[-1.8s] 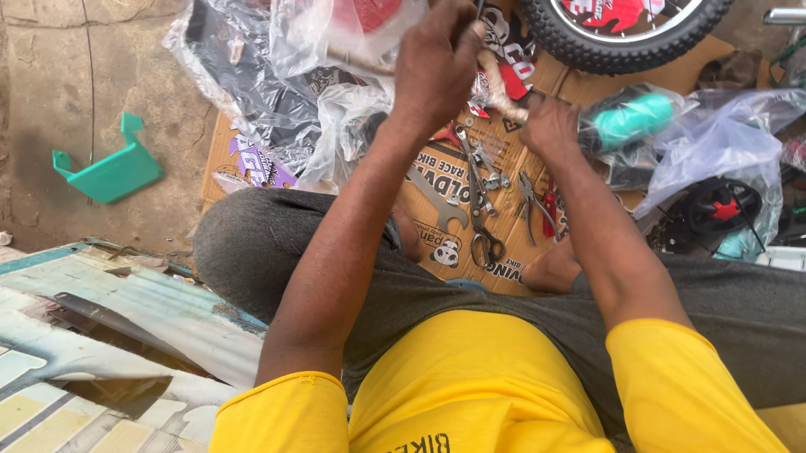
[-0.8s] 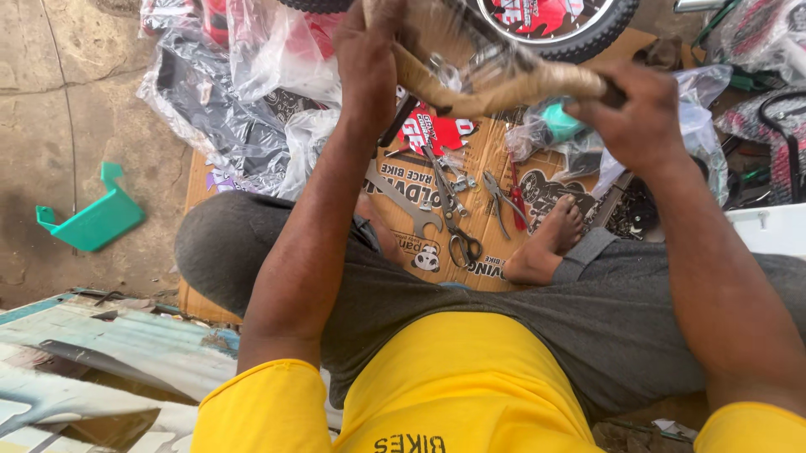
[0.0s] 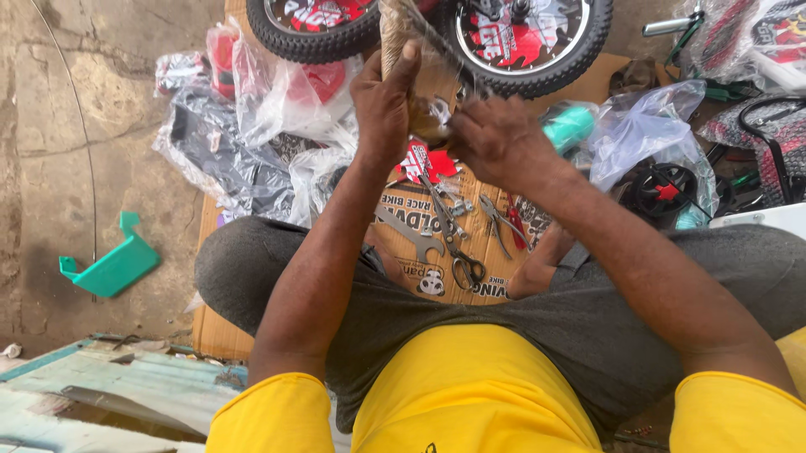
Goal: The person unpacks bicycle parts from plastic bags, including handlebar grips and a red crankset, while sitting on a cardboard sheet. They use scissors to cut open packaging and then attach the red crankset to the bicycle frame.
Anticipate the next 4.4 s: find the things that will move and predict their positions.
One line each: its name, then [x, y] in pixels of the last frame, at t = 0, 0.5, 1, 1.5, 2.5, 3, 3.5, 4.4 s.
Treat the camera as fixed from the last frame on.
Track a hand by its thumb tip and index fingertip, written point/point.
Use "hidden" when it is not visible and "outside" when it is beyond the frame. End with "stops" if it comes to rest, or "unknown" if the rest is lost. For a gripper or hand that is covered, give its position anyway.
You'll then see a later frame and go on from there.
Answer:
black bicycle handlebar: [428, 88] [391, 86] [413, 85] [428, 48] [440, 21] [444, 47] [434, 76] [484, 49]
brown paper wrapping sleeve: [435, 126] [500, 126] [493, 125] [484, 101] [469, 131] [491, 182] [501, 227] [150, 315]
brown paper wrapping sleeve: [395, 35] [318, 15] [348, 12] [363, 5] outside outside outside [570, 53]
left hand: [411, 47]/[418, 52] [338, 23]/[342, 24] [360, 21]/[371, 17] [462, 45]/[413, 27] [468, 28]/[459, 15] [473, 34]/[468, 24] [437, 8]/outside [428, 56]/[434, 62]
right hand: [449, 152]/[457, 127] [563, 124]/[563, 134] [507, 160]/[510, 110] [471, 125]/[492, 90] [448, 149]/[480, 106] [446, 142]/[465, 154] [471, 205]/[473, 190] [541, 92]/[561, 61]

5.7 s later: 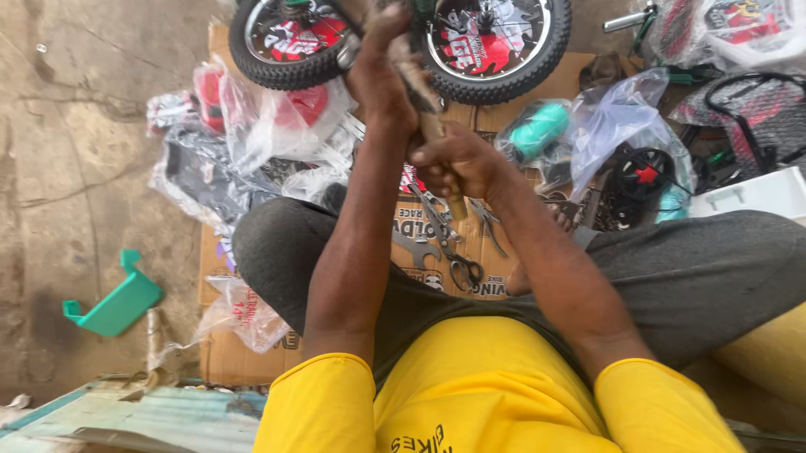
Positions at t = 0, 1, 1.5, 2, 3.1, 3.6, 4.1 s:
black bicycle handlebar: [405, 65] [398, 95] [384, 98] [379, 102] [421, 137] [416, 169] [403, 180]
brown paper wrapping sleeve: [447, 176] [451, 207] [484, 257] hidden [46, 383] stops
left hand: [389, 21]/[401, 18] [363, 36]/[399, 35] [307, 23]/[350, 27] [331, 35]/[348, 43] [419, 167]/[420, 166] [395, 135]/[379, 126] [293, 106]/[296, 96]
right hand: [417, 157]/[428, 160] [437, 142]/[414, 169] [444, 213]/[441, 222] [574, 10]/[555, 1] [488, 165]/[494, 150] [467, 177]/[466, 164] [417, 178]/[418, 168]

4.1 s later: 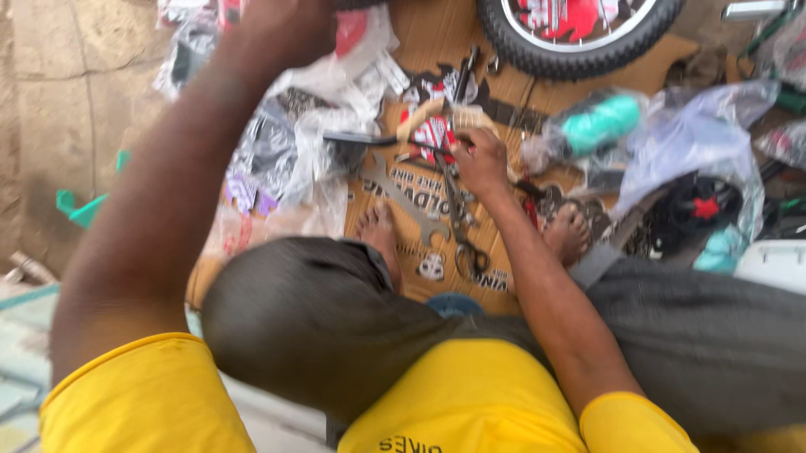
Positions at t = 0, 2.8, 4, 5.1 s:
black bicycle handlebar: [435, 141] [463, 146] stops
bagged red triangular plastic part: hidden [243, 49] [534, 102] [534, 102]
bagged white and red plastic panel: [350, 38] [350, 38] [315, 84] [227, 174]
bagged black pedals: [330, 154] [330, 154] [325, 167] [321, 233]
left hand: [327, 27]/[333, 14] [222, 36]/[207, 38] [314, 126]/[297, 138] unknown
right hand: [452, 144]/[455, 132] [498, 110]/[503, 110] [367, 188]/[363, 153] [406, 104]/[408, 87]

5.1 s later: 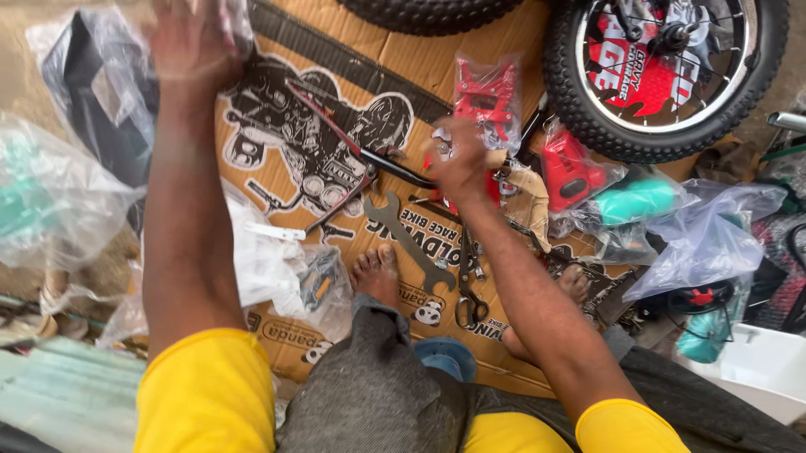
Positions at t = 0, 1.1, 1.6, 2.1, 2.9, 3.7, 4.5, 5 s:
black-handled scissors: [467, 292] [467, 292] [525, 296] [620, 304] [604, 219] [580, 285] [627, 249] [662, 230]
red brake lever: [485, 91] [581, 124] [600, 148] [539, 113] [498, 93] [541, 128] [602, 165] [608, 205]
red brake lever: [485, 113] [544, 148] [580, 176] [513, 143] [490, 124] hidden [585, 182] [598, 214]
clear plastic brake lever bag: [486, 98] [568, 133] [593, 151] [532, 114] [498, 79] [549, 98] [592, 161] [597, 195]
right hand: [432, 135]/[440, 117] [488, 255]/[499, 240] [455, 260]/[463, 254] [579, 318]/[585, 291] [615, 221]/[596, 199] [604, 314]/[535, 264] [644, 277]/[582, 233] [677, 234]/[618, 215]

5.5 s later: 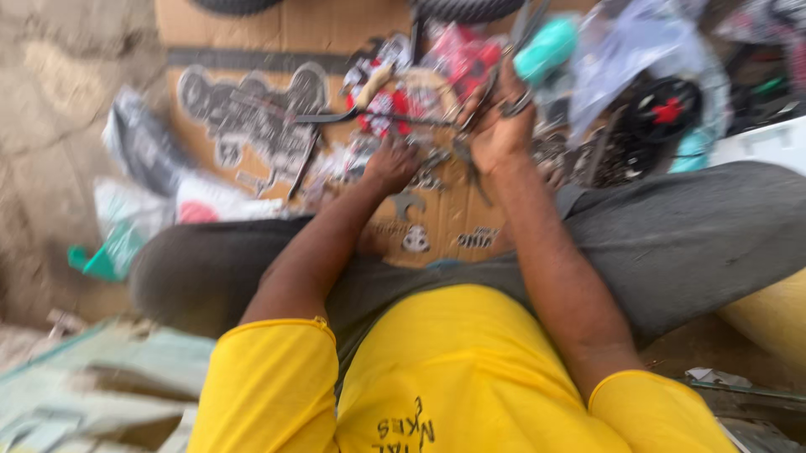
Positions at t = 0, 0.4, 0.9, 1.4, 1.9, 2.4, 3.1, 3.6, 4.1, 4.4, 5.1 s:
black-handled scissors: [514, 57] [571, 43] [500, 65] [390, 162] [415, 131] [427, 116] [402, 150] [410, 180] [414, 185] stops
clear plastic grip bag: [353, 164] [357, 159] [428, 72] [352, 16] [413, 67] [409, 75] [417, 106] [378, 113] [367, 106] [362, 136] [361, 158]
red and black handlebar grip: hidden hidden [409, 73] [354, 24] hidden hidden [420, 106] [414, 109] [405, 129] [401, 139] [417, 183]
red and black handlebar grip: hidden hidden [426, 60] [362, 15] hidden hidden [434, 92] [433, 95] [432, 112] [432, 122] [431, 143]
left hand: [406, 171]/[412, 160] [405, 167]/[399, 161] [394, 79]/[374, 83] [345, 23]/[341, 39] [406, 58]/[392, 74] [415, 118]/[403, 128] [326, 91]/[327, 80] [390, 84]/[376, 57] [382, 83]/[364, 54] [385, 82]/[374, 55] [388, 78]/[371, 54]
right hand: [517, 62]/[497, 79] [581, 49]/[552, 60] [528, 102]/[478, 113] [430, 191]/[378, 177] [462, 148]/[406, 136] [465, 128]/[417, 130] [401, 184]/[406, 146] [434, 193]/[426, 190] [395, 74]/[404, 41] [392, 105]/[397, 94] [474, 54]/[472, 42]

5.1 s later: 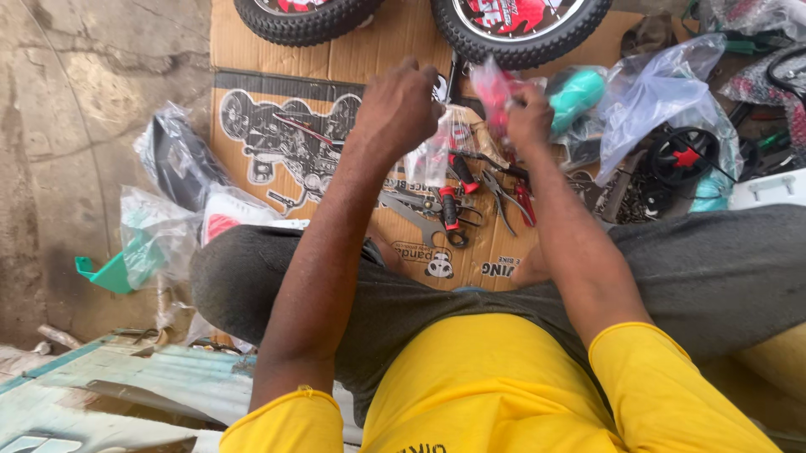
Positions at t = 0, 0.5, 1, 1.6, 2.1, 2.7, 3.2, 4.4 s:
red brake lever: [495, 94] [486, 102] [499, 77] [434, 60] outside [430, 48] [450, 56] [682, 147]
red brake lever: [499, 111] [472, 127] [505, 110] [471, 105] [477, 115] [507, 92] [526, 98] [618, 141]
clear plastic brake lever bag: [492, 91] [497, 73] [330, 152] [119, 251] [119, 251] [119, 251] [119, 251] hidden
left hand: [439, 110]/[426, 88] [478, 59]/[473, 54] [23, 54]/outside [462, 69]/[452, 64] outside [438, 73]/[421, 33] [448, 82]/[444, 54] [536, 190]/[542, 176]
right hand: [506, 97]/[505, 86] [512, 104]/[496, 102] [525, 95]/[516, 84] [478, 108]/[473, 92] [479, 138]/[475, 126] [515, 110]/[517, 74] [542, 103]/[534, 79] [627, 117]/[612, 106]

